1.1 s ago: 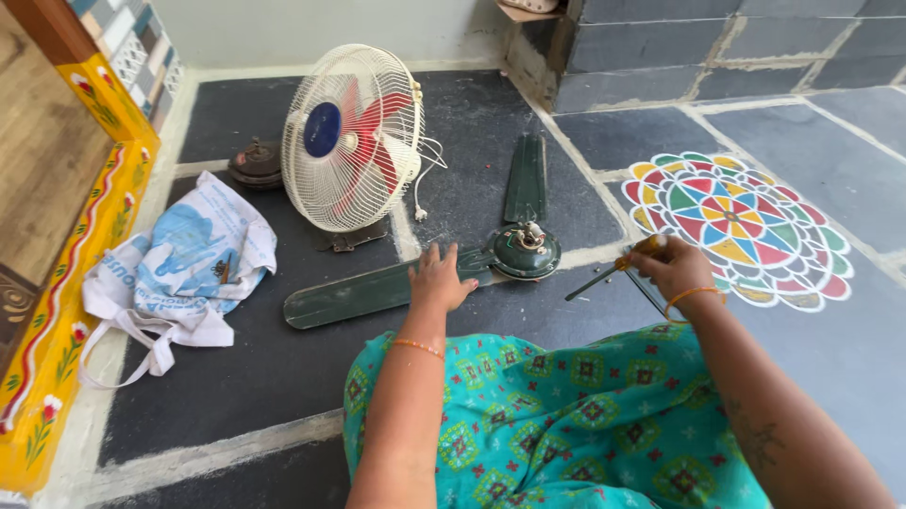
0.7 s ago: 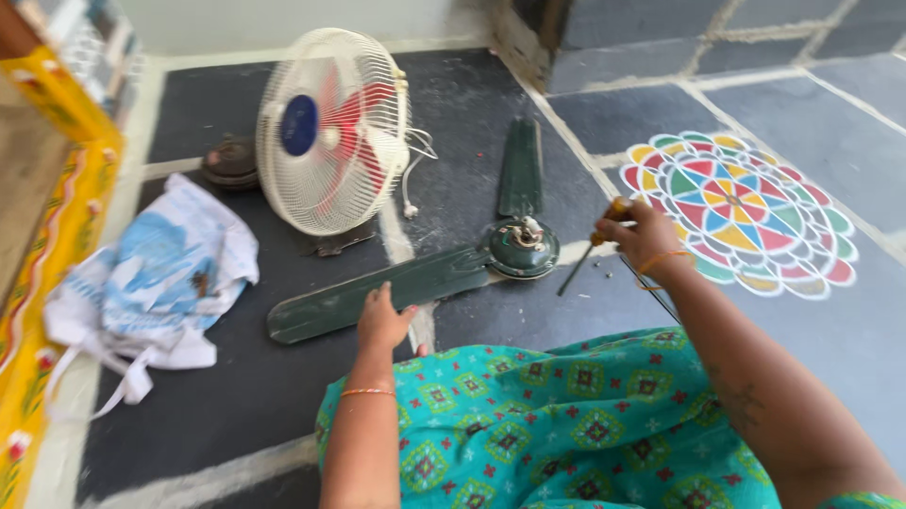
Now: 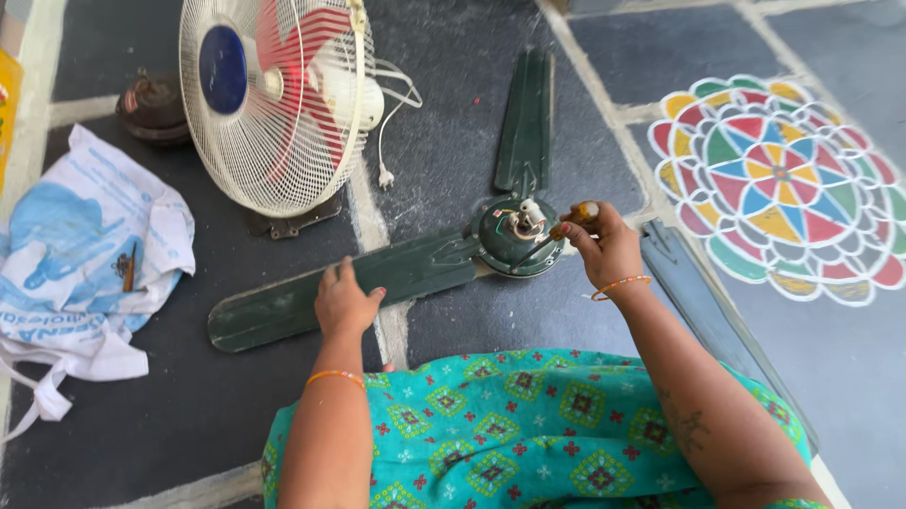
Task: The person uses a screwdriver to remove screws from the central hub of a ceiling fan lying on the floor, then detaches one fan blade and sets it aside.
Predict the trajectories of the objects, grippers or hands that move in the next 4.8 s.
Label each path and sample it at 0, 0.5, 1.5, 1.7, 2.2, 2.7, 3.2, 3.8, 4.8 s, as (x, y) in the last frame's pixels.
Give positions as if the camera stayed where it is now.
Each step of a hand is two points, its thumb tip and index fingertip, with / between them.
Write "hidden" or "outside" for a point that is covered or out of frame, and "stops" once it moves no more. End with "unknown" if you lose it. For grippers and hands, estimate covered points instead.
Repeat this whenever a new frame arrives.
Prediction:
yellow-handled screwdriver: (555, 236) (550, 223) (545, 234) (534, 233) (531, 233) (524, 233) (526, 233) (524, 237) (523, 310)
left hand: (383, 292)/(344, 257) (402, 311)/(376, 242) (394, 310)/(383, 238) (394, 310)/(383, 239) (394, 307)/(384, 241) stops
right hand: (562, 225)/(576, 212) (556, 219)/(568, 206) (558, 230)/(575, 224) (554, 231)/(568, 218) (561, 231)/(567, 222) (557, 218)/(561, 222) (541, 235)/(565, 219) (549, 227)/(565, 224) (557, 319)/(550, 304)

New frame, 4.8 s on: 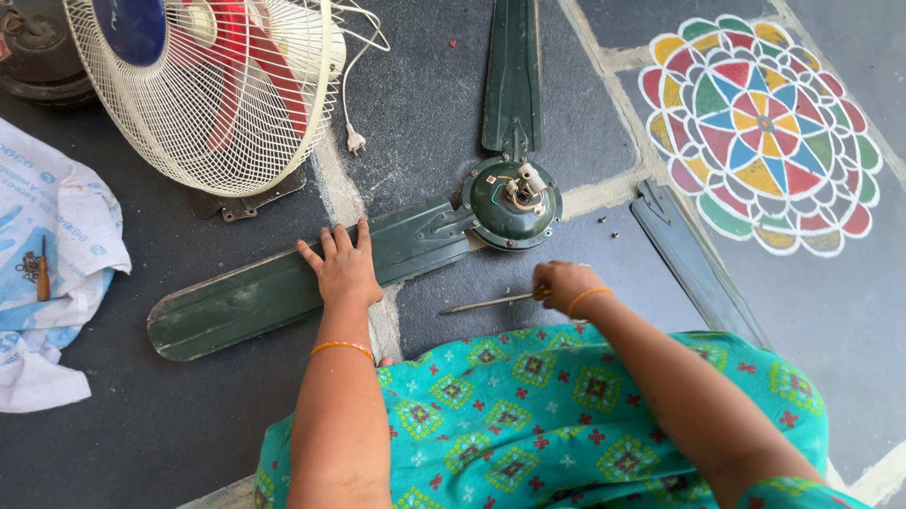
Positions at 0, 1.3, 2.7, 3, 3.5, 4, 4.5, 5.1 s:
yellow-handled screwdriver: (515, 298) (508, 324) stops
right hand: (548, 306)/(542, 290) (515, 247)/(525, 247) stops

